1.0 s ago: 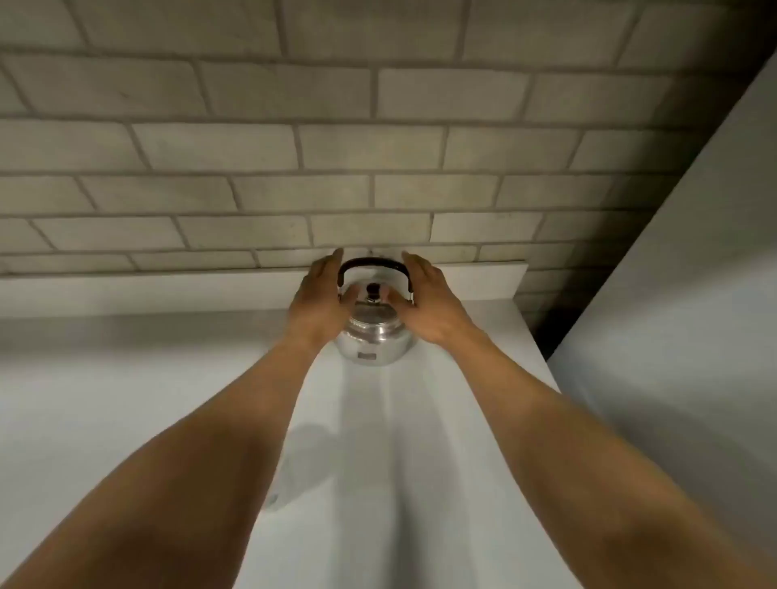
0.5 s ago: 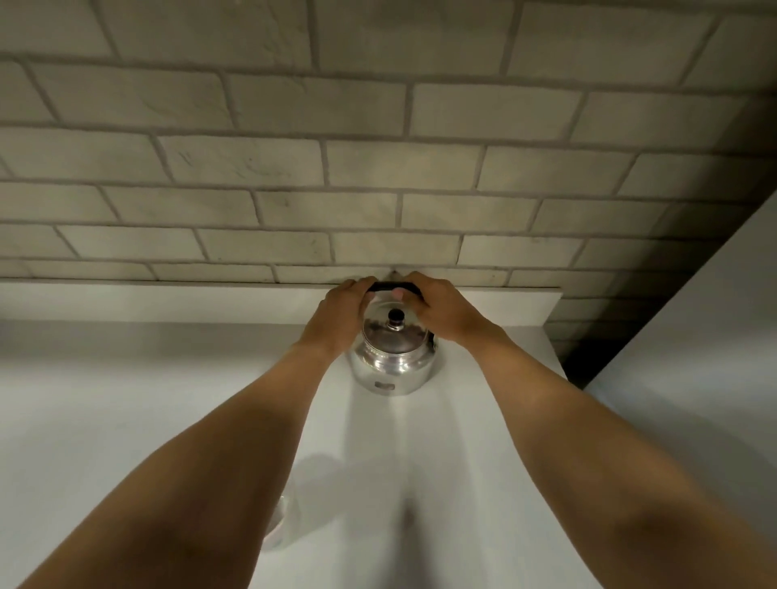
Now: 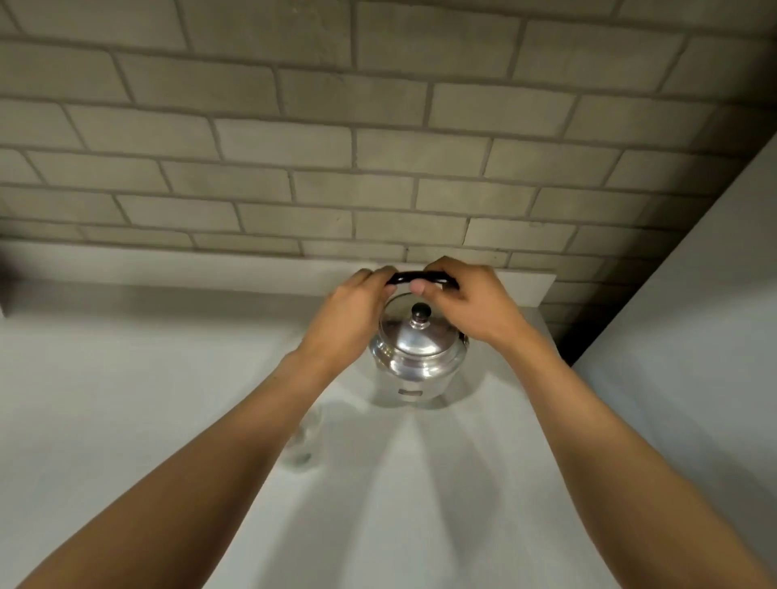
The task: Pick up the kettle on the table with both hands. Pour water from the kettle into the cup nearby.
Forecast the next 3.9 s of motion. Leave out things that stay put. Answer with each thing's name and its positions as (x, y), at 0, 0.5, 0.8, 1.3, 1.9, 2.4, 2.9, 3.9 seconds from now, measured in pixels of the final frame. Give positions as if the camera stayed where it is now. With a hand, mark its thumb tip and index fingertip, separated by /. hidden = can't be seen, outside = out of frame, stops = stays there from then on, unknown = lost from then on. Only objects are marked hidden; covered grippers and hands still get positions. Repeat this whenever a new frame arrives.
silver kettle with black handle: (419, 347) (421, 444) (427, 456) (416, 445) (412, 429) (419, 419) (425, 411) (423, 392)
left hand: (387, 285)/(395, 274) (414, 460)/(407, 411) (406, 477)/(401, 426) (398, 463)/(390, 414) (380, 448)/(373, 399) (385, 442)/(374, 394) (390, 438)/(378, 388) (383, 421)/(368, 375)
right hand: (415, 278)/(420, 282) (415, 366)/(418, 365) (416, 374)/(416, 366) (378, 358)/(384, 346) (323, 350)/(334, 338) (309, 347)/(324, 333) (295, 347)/(317, 332) (282, 343)/(309, 330)

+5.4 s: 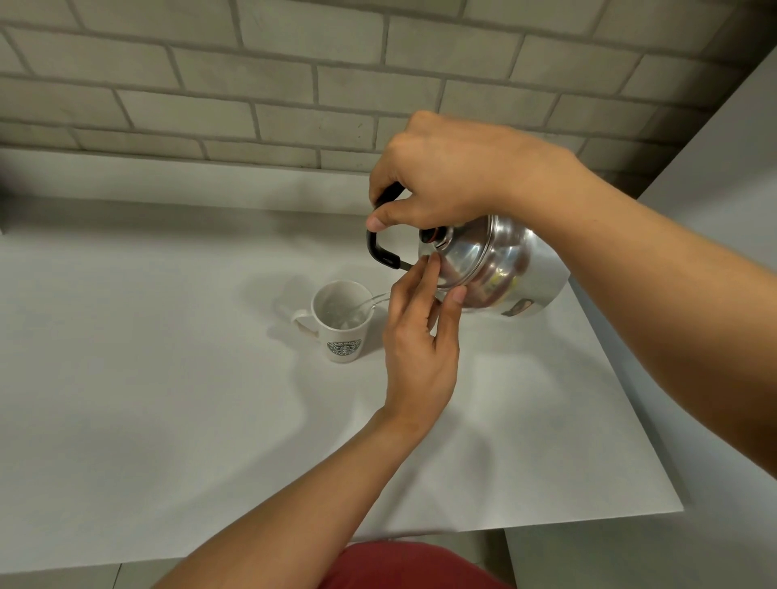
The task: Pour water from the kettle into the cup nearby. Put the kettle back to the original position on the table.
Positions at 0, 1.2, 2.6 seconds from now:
silver kettle with black handle: (492, 257) (469, 304) (427, 225)
left hand: (451, 287)/(432, 254) (439, 296)/(434, 285) (410, 177)/(416, 168)
right hand: (359, 225)/(376, 215) (449, 220)/(446, 214) (463, 186)/(453, 176)

